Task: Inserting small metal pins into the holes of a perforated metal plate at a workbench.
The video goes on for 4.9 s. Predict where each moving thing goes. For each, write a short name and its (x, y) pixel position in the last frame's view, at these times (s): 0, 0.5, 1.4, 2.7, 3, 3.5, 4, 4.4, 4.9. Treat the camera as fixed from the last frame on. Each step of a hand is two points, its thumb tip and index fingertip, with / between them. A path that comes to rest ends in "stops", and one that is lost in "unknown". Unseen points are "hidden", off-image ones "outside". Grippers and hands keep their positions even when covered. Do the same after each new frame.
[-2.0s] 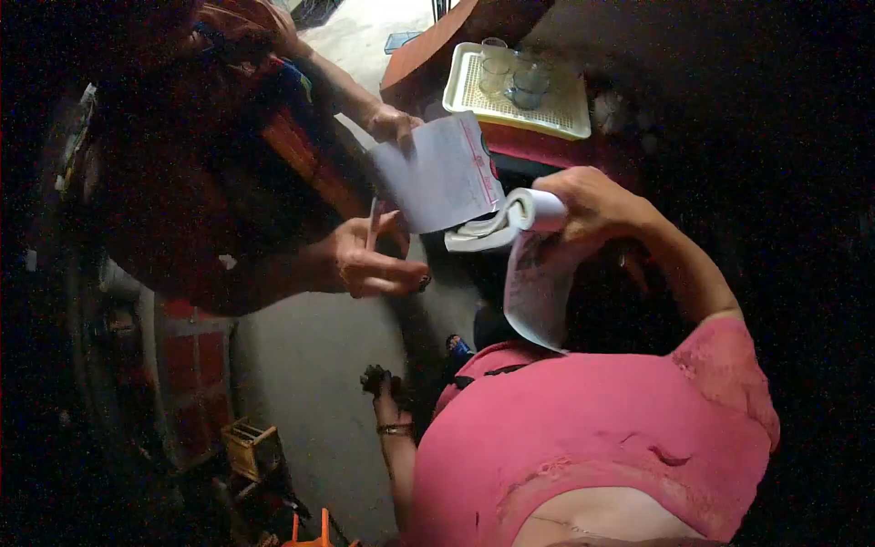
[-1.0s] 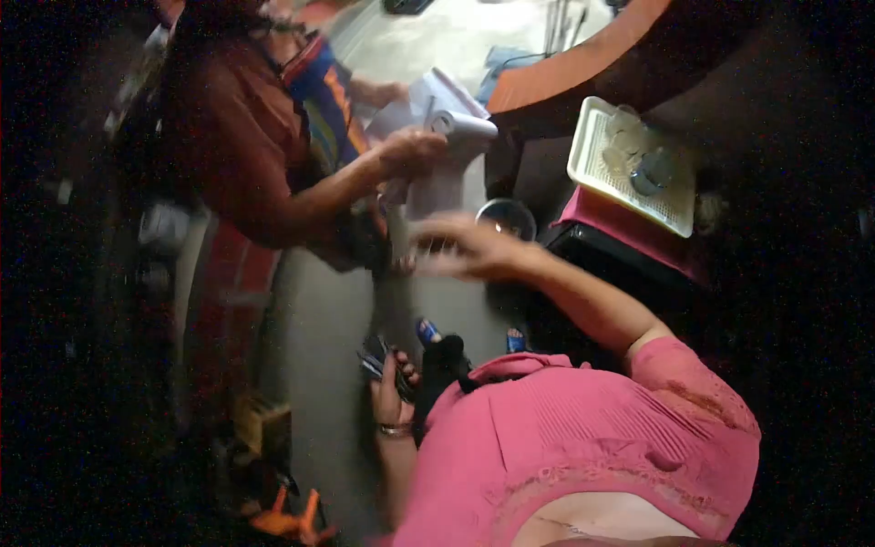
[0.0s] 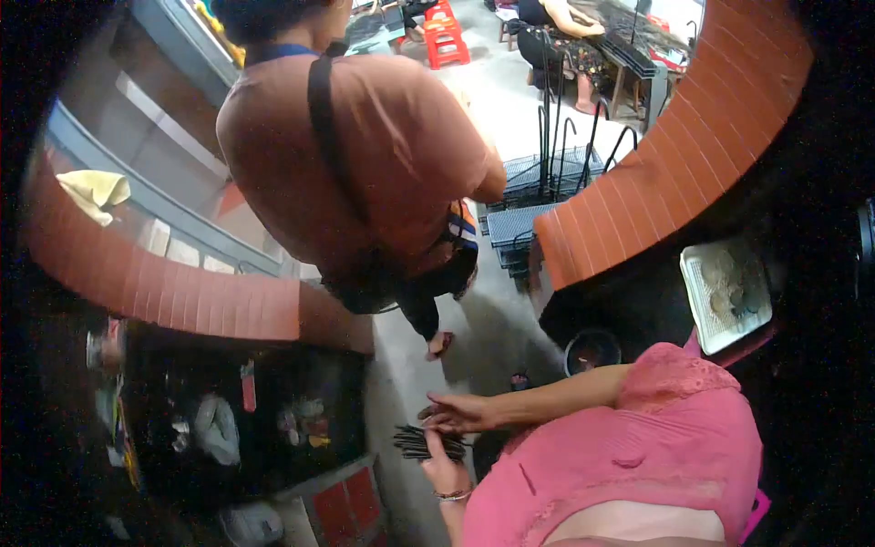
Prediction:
bundle of dark metal pins: (424, 443) (323, 296) (317, 182) (417, 38) (424, 32) (421, 17) (414, 14) (403, 13) (390, 17)
left hand: (431, 431)/(440, 425) (331, 284)/(336, 282) (321, 175)/(325, 178) (420, 37)/(423, 40) (428, 30)/(429, 33) (427, 16)/(427, 18) (417, 12)/(417, 15) (406, 10)/(408, 12) (390, 14)/(392, 16)
right hand: (429, 393)/(419, 416) (359, 281)/(340, 295) (362, 125)/(355, 132) (444, 42)/(441, 46) (460, 43)/(458, 47) (454, 18)/(453, 21) outside (430, 5)/(430, 8) (396, 11)/(396, 13)

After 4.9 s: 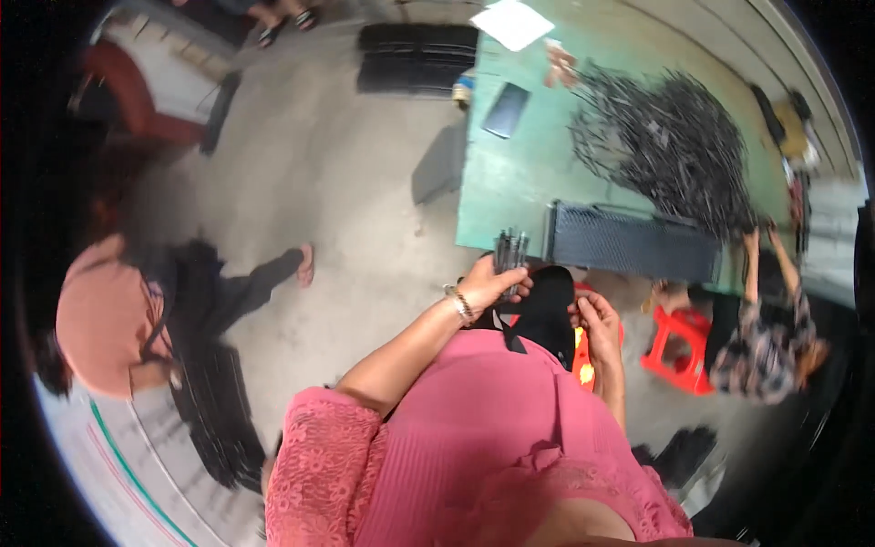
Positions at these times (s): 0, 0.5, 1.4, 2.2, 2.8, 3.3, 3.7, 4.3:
bundle of dark metal pins: (510, 260) (499, 257) (522, 306) (583, 314) (576, 316) (568, 315) (562, 315) (599, 292)
red plastic stool: (591, 345) (559, 294) (554, 302) (591, 303) stops
left hand: (523, 269)/(523, 270) (519, 253)/(518, 251) (537, 302)/(535, 298) (593, 317)/(594, 312) (586, 323)/(586, 320) (554, 336)/(555, 331) (573, 319)/(572, 310) (608, 300)/(607, 295)
right hand: (582, 301)/(576, 294) (571, 315)/(568, 309) (600, 308)/(588, 300) (600, 296)/(589, 298) (592, 318)/(588, 314) (541, 453)/(512, 460) (592, 310)/(585, 295) (618, 288)/(611, 284)

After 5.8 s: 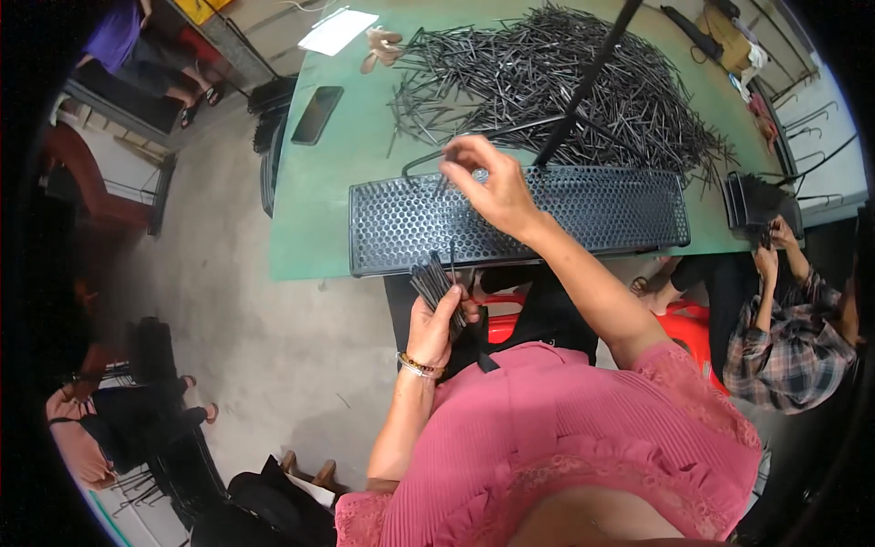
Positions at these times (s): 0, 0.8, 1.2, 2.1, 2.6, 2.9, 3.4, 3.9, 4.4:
left hand: (456, 287)/(460, 284) (454, 285)/(460, 279) (453, 284)/(462, 279) (457, 281)/(466, 272) (460, 275)/(466, 267) (445, 282)/(450, 279) (451, 291)/(457, 290) stops
right hand: (450, 170)/(453, 152) (423, 177)/(422, 160) (426, 175)/(425, 162) (440, 250)/(440, 247) (455, 239)/(454, 238) (469, 183)/(467, 173) (447, 162)/(449, 149) (441, 173)/(443, 159) (439, 176)/(440, 162)

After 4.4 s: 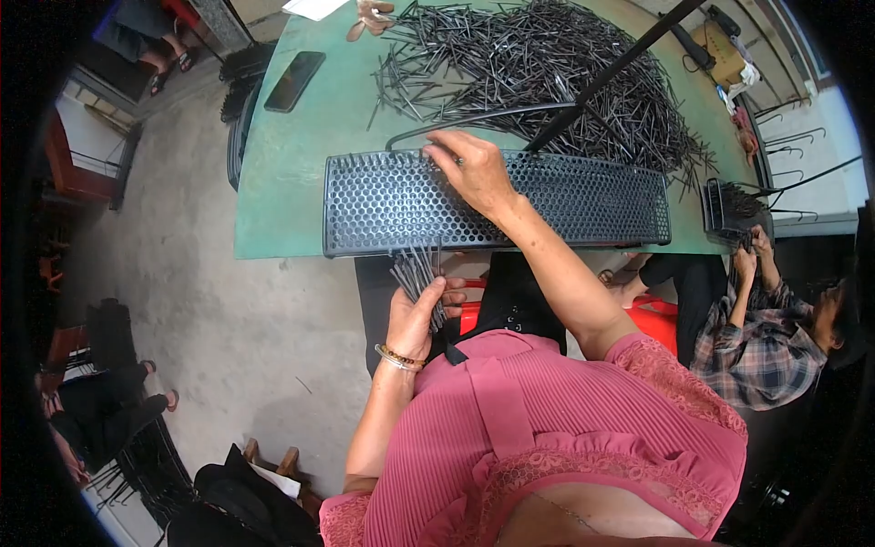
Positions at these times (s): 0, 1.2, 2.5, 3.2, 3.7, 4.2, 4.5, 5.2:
bundle of dark metal pins: (420, 279) (434, 268) (432, 275) (432, 264) (438, 265) stops
left hand: (439, 279)/(443, 274) (448, 262)/(458, 256) (446, 275)/(454, 267) (447, 259)/(456, 250) (453, 262)/(461, 256) (455, 268)/(463, 261) stops
right hand: (430, 152)/(433, 137) (477, 153)/(475, 147) (452, 157)/(454, 144) (456, 222)/(451, 222) (494, 143)/(493, 129) (489, 141)/(490, 127) (489, 141)/(488, 129) (475, 154)/(475, 127)

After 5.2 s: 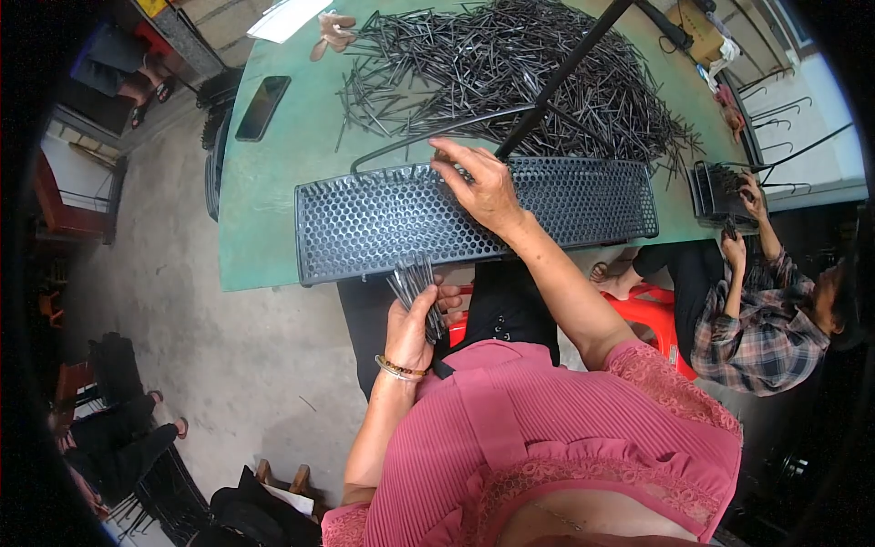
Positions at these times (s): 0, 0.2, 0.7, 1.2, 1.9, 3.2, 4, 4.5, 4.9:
bundle of dark metal pins: (417, 290) (416, 290) (416, 291) (418, 291) (416, 286) (432, 282) (394, 295) (399, 296) (404, 297)
left hand: (432, 287)/(440, 280) (432, 287)/(440, 280) (432, 287)/(440, 280) (434, 287)/(442, 280) (432, 280)/(442, 270) (450, 280)/(458, 275) (410, 293)/(415, 287) unknown
right hand: (441, 167)/(437, 141) (438, 167)/(434, 145) (438, 167)/(431, 150) (445, 163)/(440, 146) (424, 261)/(422, 251) (451, 148)/(454, 137) (476, 148)/(478, 138) (465, 161)/(465, 150) (465, 163)/(470, 153)

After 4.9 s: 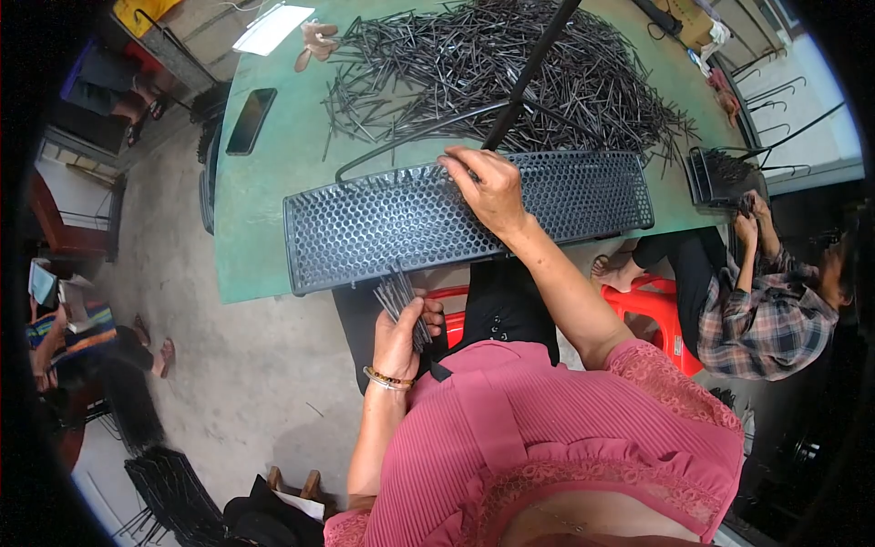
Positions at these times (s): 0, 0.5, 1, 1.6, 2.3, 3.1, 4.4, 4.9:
bundle of dark metal pins: (396, 302) (401, 302) (411, 296) (275, 323) (299, 313) (335, 354) (349, 329) (346, 331)
right hand: (448, 165)/(452, 154) (444, 172)/(447, 162) (442, 159)/(441, 148) (470, 164)/(469, 149) (564, 191)/(568, 177) (292, 162)/(305, 132) (349, 301)/(355, 302) (351, 298)/(351, 295)

